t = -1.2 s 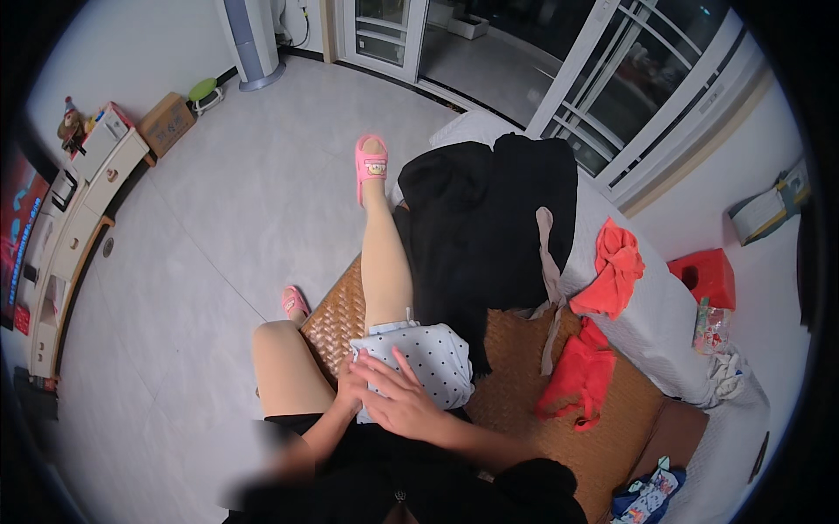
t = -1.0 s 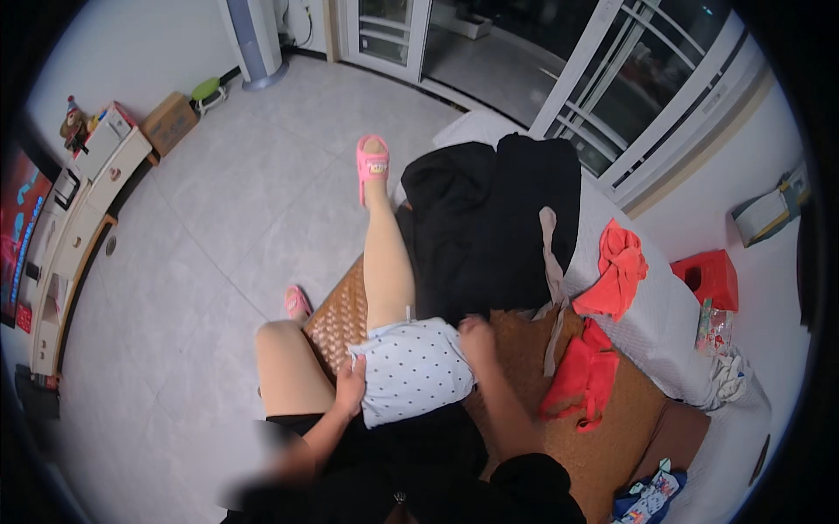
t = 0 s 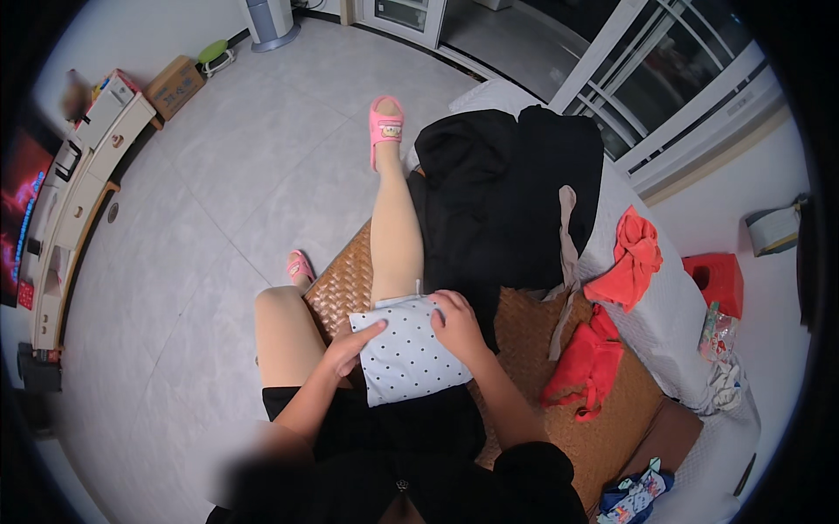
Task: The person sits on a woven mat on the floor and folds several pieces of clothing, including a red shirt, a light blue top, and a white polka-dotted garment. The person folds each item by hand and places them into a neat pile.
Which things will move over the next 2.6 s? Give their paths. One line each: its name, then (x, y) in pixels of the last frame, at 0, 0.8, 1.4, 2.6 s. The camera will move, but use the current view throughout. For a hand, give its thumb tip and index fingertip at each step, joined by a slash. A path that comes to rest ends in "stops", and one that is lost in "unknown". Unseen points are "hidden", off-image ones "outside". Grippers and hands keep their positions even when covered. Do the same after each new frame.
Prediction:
white polka-dotted garment: (410, 351) (438, 400) (501, 368) (505, 362)
left hand: (384, 323)/(382, 318) (432, 452)/(457, 451) (462, 399)/(471, 394) (402, 394)/(408, 389)
right hand: (436, 315)/(434, 292) (472, 430)/(479, 399) (523, 390)/(524, 374) (545, 285)/(549, 280)

